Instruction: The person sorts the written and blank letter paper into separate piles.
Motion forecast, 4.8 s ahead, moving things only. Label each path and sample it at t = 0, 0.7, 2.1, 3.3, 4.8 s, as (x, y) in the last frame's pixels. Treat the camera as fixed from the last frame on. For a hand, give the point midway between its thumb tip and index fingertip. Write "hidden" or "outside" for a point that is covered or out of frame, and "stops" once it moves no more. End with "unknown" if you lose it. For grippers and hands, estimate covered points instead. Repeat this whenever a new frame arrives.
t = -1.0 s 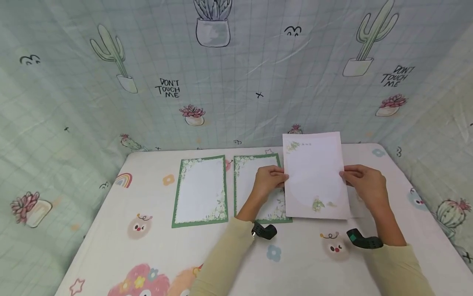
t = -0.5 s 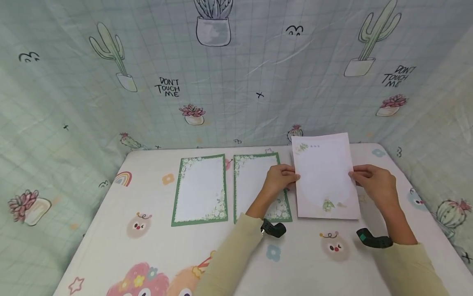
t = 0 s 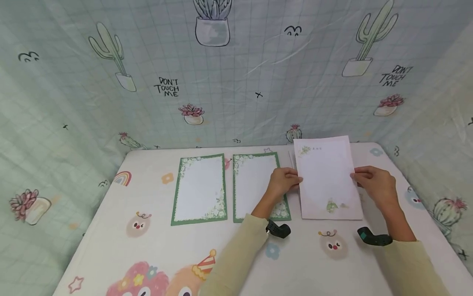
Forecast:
left hand: (300, 177) (304, 179) (300, 178) (289, 172) (228, 180)
right hand: (353, 173) (354, 174) (348, 174) (348, 174) (286, 185)

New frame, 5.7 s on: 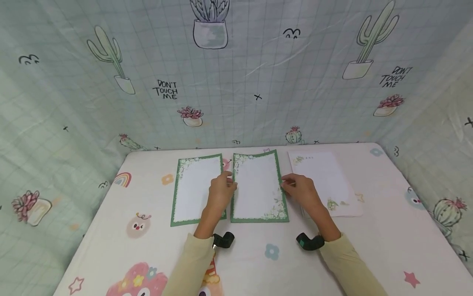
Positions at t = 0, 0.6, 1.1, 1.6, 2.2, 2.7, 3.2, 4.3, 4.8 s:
green-bordered letter paper: (258, 186) (258, 186) (260, 187) (259, 187) (259, 184) (257, 179) (249, 178) (232, 178) (224, 178)
left hand: (233, 179) (234, 178) (234, 182) (233, 182) (233, 179) (229, 174) (220, 176) (203, 176) (195, 176)
right hand: (281, 182) (280, 182) (282, 182) (281, 182) (282, 177) (282, 173) (274, 175) (258, 175) (250, 173)

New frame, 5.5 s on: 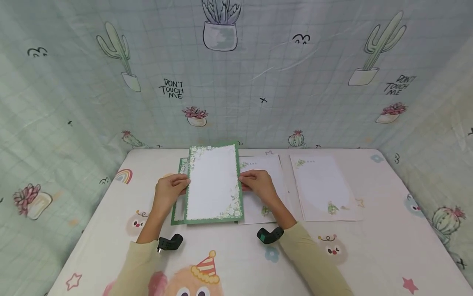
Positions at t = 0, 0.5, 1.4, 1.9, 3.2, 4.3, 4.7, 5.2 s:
green-bordered letter paper: (214, 183) (206, 187) (197, 185) (198, 185) (199, 187) stops
left hand: (186, 179) (178, 184) (171, 184) (172, 184) (175, 185) (176, 186) (207, 193) (225, 190)
right hand: (238, 178) (228, 181) (220, 180) (220, 181) (220, 182) (234, 177) (264, 177) (287, 182)

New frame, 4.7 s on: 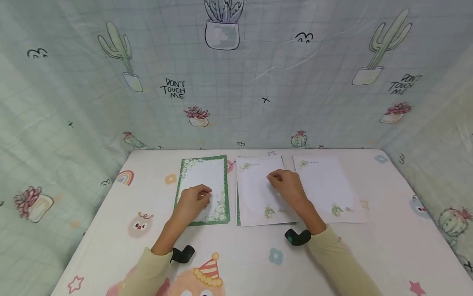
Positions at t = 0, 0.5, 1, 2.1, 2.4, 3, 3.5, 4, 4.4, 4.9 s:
pale pink letter paper: (264, 190) (264, 190) (264, 190) (264, 190) (264, 189) (264, 188) (264, 185) (267, 182) (268, 181) (272, 180)
left hand: (208, 194) (226, 190) (234, 186) (239, 186) (240, 184) (239, 182) (238, 182) (240, 178) (241, 177) (246, 176)
right hand: (266, 177) (289, 183) (291, 184) (287, 186) (286, 185) (286, 182) (288, 183) (291, 181) (292, 180) (296, 180)

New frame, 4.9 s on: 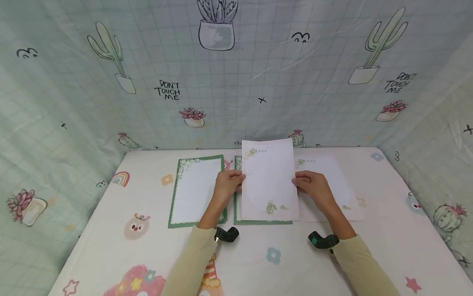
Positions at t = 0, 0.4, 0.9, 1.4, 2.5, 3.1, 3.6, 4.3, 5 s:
pale pink letter paper: (269, 179) (274, 178) (278, 176) (285, 175) (315, 176) (323, 179) (328, 181) stops
left hand: (243, 176) (247, 175) (250, 174) (257, 173) (290, 172) (296, 175) (301, 178) stops
right hand: (293, 179) (298, 177) (303, 175) (309, 175) (340, 176) (351, 177) (357, 178) (356, 179) (352, 178)

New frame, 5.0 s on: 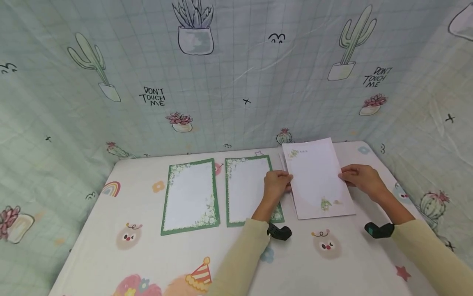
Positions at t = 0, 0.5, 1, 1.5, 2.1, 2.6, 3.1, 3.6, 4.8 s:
green-bordered letter paper: (250, 188) (250, 188) (250, 188) (250, 188) (250, 188) (250, 188) (250, 188) (250, 188) (249, 204)
left hand: (291, 176) (291, 176) (290, 176) (290, 178) (290, 179) (281, 176) (250, 178) (220, 184) (222, 185)
right hand: (340, 173) (339, 174) (339, 174) (338, 175) (338, 177) (339, 176) (333, 175) (293, 184) (275, 185)

